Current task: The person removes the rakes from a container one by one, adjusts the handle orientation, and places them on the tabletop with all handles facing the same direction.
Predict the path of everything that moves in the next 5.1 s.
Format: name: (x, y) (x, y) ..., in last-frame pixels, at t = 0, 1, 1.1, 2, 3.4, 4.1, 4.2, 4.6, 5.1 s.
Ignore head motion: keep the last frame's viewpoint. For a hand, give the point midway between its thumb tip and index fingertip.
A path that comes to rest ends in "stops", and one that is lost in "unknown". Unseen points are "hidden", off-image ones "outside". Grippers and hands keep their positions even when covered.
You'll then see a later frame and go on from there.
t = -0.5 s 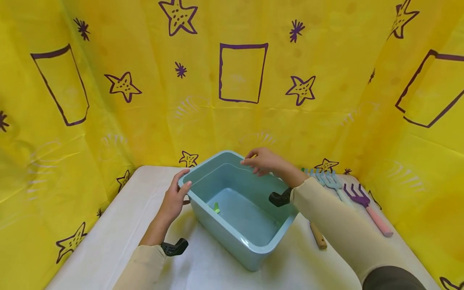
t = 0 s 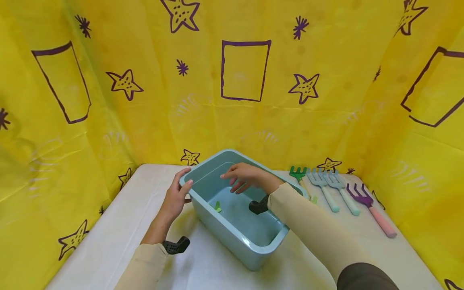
light green toy rake with wooden handle: (218, 209) hidden hidden (235, 210) (233, 204) (223, 187) (223, 184) (229, 172) (245, 164)
right hand: (221, 178) (209, 212) (209, 214) (224, 203) (234, 208) (227, 194) (226, 191) (230, 181) (246, 172)

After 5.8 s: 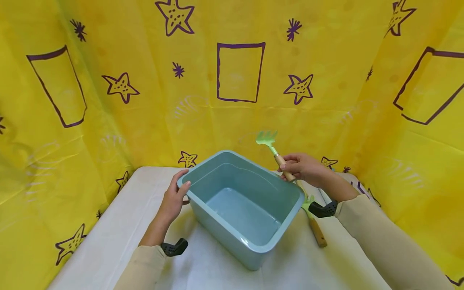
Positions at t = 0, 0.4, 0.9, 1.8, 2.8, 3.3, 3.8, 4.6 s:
light green toy rake with wooden handle: (277, 156) (293, 161) (311, 171) (340, 204) (367, 233) (370, 236) (373, 235) hidden
right hand: (279, 165) (295, 170) (314, 177) (342, 208) (369, 240) (378, 245) (379, 246) unknown

